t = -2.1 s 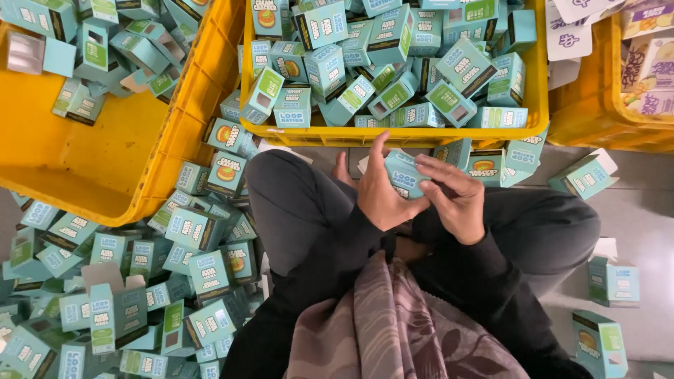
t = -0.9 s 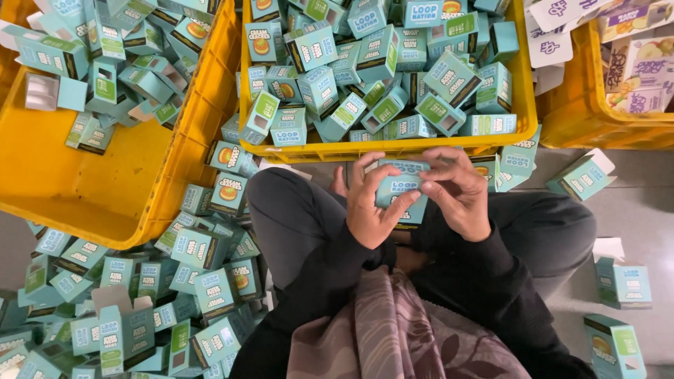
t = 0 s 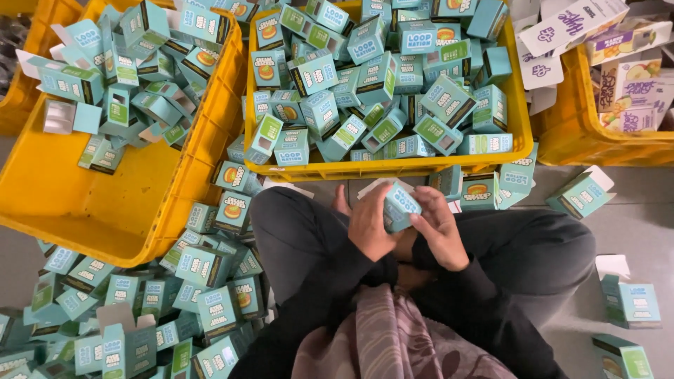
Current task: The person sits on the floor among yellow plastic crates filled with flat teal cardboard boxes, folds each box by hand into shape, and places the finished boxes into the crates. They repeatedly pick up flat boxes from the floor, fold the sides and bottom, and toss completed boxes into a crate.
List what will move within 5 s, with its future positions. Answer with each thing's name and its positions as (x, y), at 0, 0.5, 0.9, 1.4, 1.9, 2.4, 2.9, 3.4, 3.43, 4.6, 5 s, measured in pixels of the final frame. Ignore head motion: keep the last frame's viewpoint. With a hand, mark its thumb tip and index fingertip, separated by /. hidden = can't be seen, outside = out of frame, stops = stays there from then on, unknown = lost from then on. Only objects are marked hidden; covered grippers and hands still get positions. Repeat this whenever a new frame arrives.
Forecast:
teal cardboard box: (399, 206) (270, 65) (275, 94) (260, 97) stops
teal cardboard box: (447, 182) (447, 182) (447, 182) (425, 181) (417, 183) (327, 189) (329, 189) (331, 188) (332, 188) (362, 190) (353, 190)
white card insert: hidden hidden hidden hidden hidden (371, 197) (378, 194) (577, 239) (573, 240) (481, 216) (371, 199)
left hand: (404, 223)/(392, 184) (294, 63)/(236, 52) (268, 102)/(244, 100) (292, 154)/(277, 143) (370, 211)/(365, 198) (336, 210)/(322, 180) (332, 206)/(316, 176) (334, 205)/(319, 177) (334, 205)/(319, 176) (364, 208)/(352, 175) (351, 216)/(345, 175)
right hand: (410, 216)/(417, 189) (442, 234)/(443, 215) (457, 229)/(461, 230) (423, 194)/(431, 192) (428, 192)/(442, 176) (383, 208)/(382, 195) (375, 209)/(385, 173) (586, 242)/(602, 217) (585, 242)/(602, 225) (480, 237)/(496, 220) (373, 209)/(363, 198)

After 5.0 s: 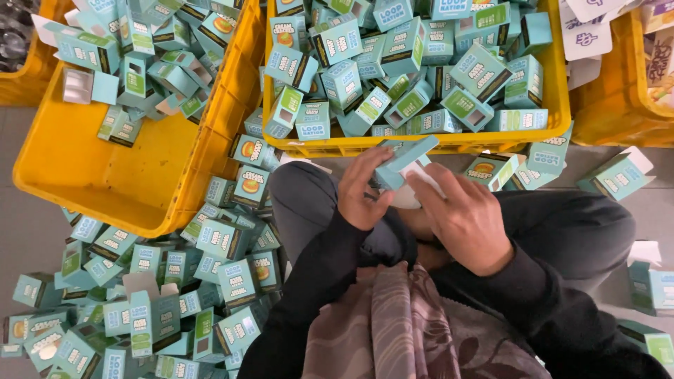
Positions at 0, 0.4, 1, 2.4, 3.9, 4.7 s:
teal cardboard box: (400, 166) (392, 154) (380, 152) (397, 197) (409, 168) (401, 172)
left hand: (396, 195)/(388, 150) (391, 189)/(381, 144) (394, 173)/(369, 143) (397, 205)/(378, 167) (429, 200)/(373, 129) (423, 199)/(352, 135)
right hand: (420, 188)/(409, 176) (402, 175)/(411, 159) (400, 159)/(406, 165) (413, 198)/(403, 174) (429, 168)/(431, 155) (404, 180)/(402, 149)

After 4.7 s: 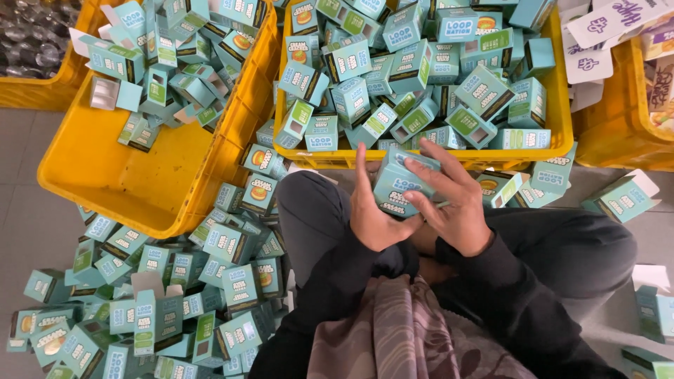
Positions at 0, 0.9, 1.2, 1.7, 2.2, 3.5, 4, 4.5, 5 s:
teal cardboard box: (405, 182) (421, 218) (415, 89) (410, 96) stops
teal cardboard box: (498, 189) (498, 189) (498, 189) (487, 190) (541, 181) (294, 176) stops
white card insert: hidden hidden hidden hidden hidden (441, 174) (611, 243) (611, 243) (602, 245)
left hand: (425, 208)/(359, 144) (409, 248)/(375, 184) (380, 219)/(365, 190) (378, 214)/(375, 195) (387, 215)/(384, 196) (318, 184)/(282, 177) (313, 189)/(286, 177) stops
right hand: (406, 188)/(405, 158) (435, 215)/(440, 206) (477, 147)/(479, 133) (480, 175)/(504, 183) (534, 174)/(578, 179) (443, 183)/(446, 176) (588, 262)/(613, 234) (615, 266)/(613, 253) (603, 259)/(609, 227)

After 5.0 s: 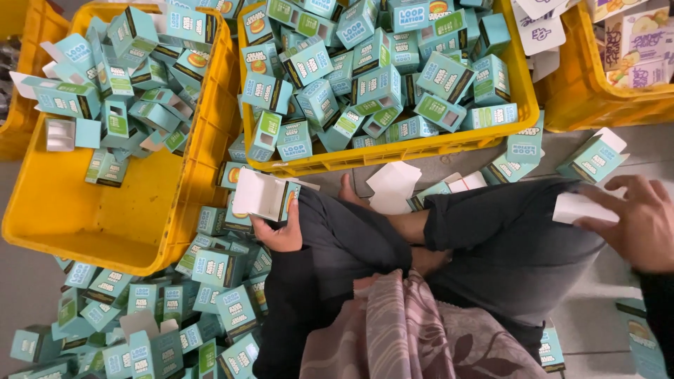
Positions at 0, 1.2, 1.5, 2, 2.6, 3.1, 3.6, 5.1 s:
teal cardboard box: (272, 198) (361, 182) (347, 177) (332, 184) (326, 178) (322, 173) (364, 214) (370, 197)
white card insert: (582, 208) (376, 208) hidden hidden hidden (323, 169) hidden hidden
left hand: (294, 203)/(263, 197) (360, 207)/(347, 169) (360, 198)/(330, 167) (346, 185)/(316, 170) (340, 191)/(306, 174) (355, 197)/(288, 170) (373, 231)/(336, 185) (395, 214)/(321, 166)
right hand: (585, 222)/(586, 190) (376, 222)/(363, 177) (366, 205)/(346, 187) (346, 188)/(333, 196) (337, 196)/(344, 197) (342, 210)/(331, 193) (372, 203)/(365, 188) (380, 182)/(367, 171)

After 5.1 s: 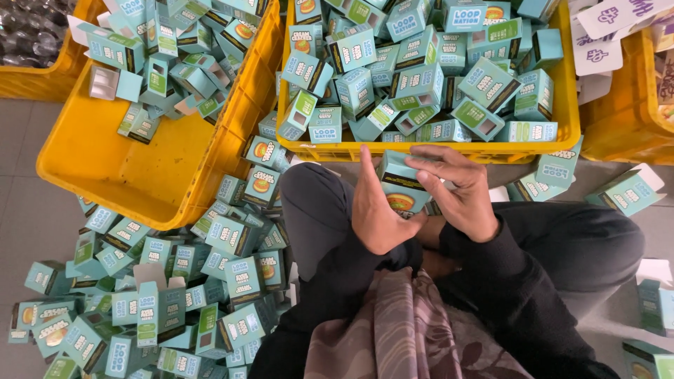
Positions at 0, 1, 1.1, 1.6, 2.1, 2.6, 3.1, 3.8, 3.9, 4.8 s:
teal cardboard box: (403, 185) (418, 126) (408, 74) (382, 50) stops
teal cardboard box: (557, 166) (557, 166) (557, 166) (557, 166) (557, 166) (609, 150) (421, 195) (298, 165) stops
white card insert: hidden hidden hidden hidden hidden hidden hidden (419, 178) (417, 176) (502, 161)
left hand: (426, 206)/(363, 145) (378, 182)/(350, 152) (368, 183)/(348, 153) (342, 175)/(336, 160) (348, 174)/(342, 164) (365, 179)/(360, 168) (400, 204)/(405, 173) (315, 167)/(290, 158) (315, 167)/(290, 158) (310, 174)/(290, 160)
right hand: (420, 171)/(409, 157) (445, 114)/(454, 93) (470, 84)/(488, 59) (588, 176)/(591, 169) (541, 172)/(566, 168) (641, 145)/(645, 132) (489, 186)/(472, 161) (417, 178)/(406, 167) (423, 190)/(415, 171) (514, 165)/(509, 139)

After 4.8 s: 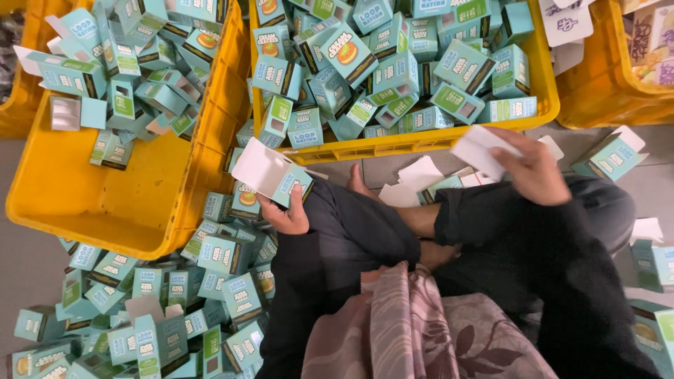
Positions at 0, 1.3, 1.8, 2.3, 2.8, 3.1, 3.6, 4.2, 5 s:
teal cardboard box: (282, 180) (406, 171) (389, 166) (388, 168) (390, 168) (380, 174) (404, 199) stops
white card insert: (484, 152) (414, 184) hidden hidden hidden (374, 185) hidden hidden hidden
left hand: (295, 189)/(273, 178) (409, 204)/(392, 160) (393, 177)/(373, 156) (400, 182)/(371, 158) (402, 180)/(371, 158) (402, 187)/(363, 153) (424, 213)/(382, 170) (420, 216)/(373, 164) (421, 211)/(361, 151)
right hand: (497, 154)/(488, 129) (411, 187)/(419, 170) (413, 176)/(395, 167) (407, 177)/(396, 183) (400, 177)/(410, 188) (391, 184)/(384, 156) (422, 189)/(418, 170) (422, 199)/(428, 169) (421, 179)/(408, 167)

